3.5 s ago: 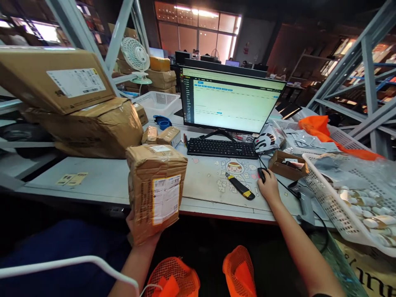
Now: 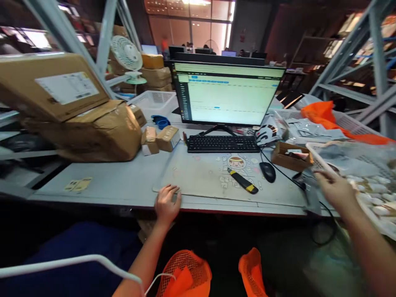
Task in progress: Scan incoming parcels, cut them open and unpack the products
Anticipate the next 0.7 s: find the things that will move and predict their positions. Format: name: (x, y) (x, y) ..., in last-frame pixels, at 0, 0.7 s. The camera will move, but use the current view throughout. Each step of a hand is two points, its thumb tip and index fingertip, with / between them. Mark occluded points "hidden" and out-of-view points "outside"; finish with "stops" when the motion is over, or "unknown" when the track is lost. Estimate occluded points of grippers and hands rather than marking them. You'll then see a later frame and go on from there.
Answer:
right hand: (318, 173)/(313, 172) (261, 170)/(263, 163)

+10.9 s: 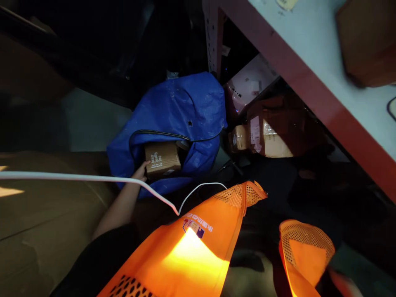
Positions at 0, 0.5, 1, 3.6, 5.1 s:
cardboard box with white lettering: hidden (216, 177) outside outside outside

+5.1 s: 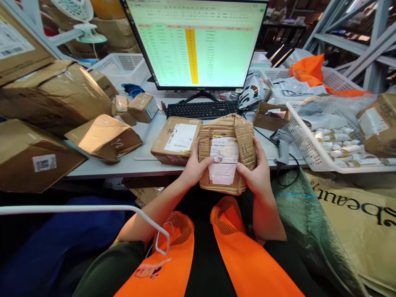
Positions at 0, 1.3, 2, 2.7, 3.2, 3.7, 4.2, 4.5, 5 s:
black computer mouse: hidden (242, 132) (246, 133) (250, 134) stops
crumpled parcel with white label: (226, 154) (209, 144) (141, 89) (155, 105) (165, 102) stops
left hand: (215, 157)/(203, 136) (200, 139)/(193, 128) (122, 84)/(128, 81) (137, 100)/(142, 92) (145, 105)/(140, 85) (144, 100)/(139, 80) (144, 100)/(138, 80) (144, 101)/(136, 80) (145, 105)/(135, 82)
right hand: (235, 163)/(252, 137) (216, 151)/(228, 129) (241, 136)/(245, 129) (230, 128)/(231, 122) (225, 116)/(230, 112) stops

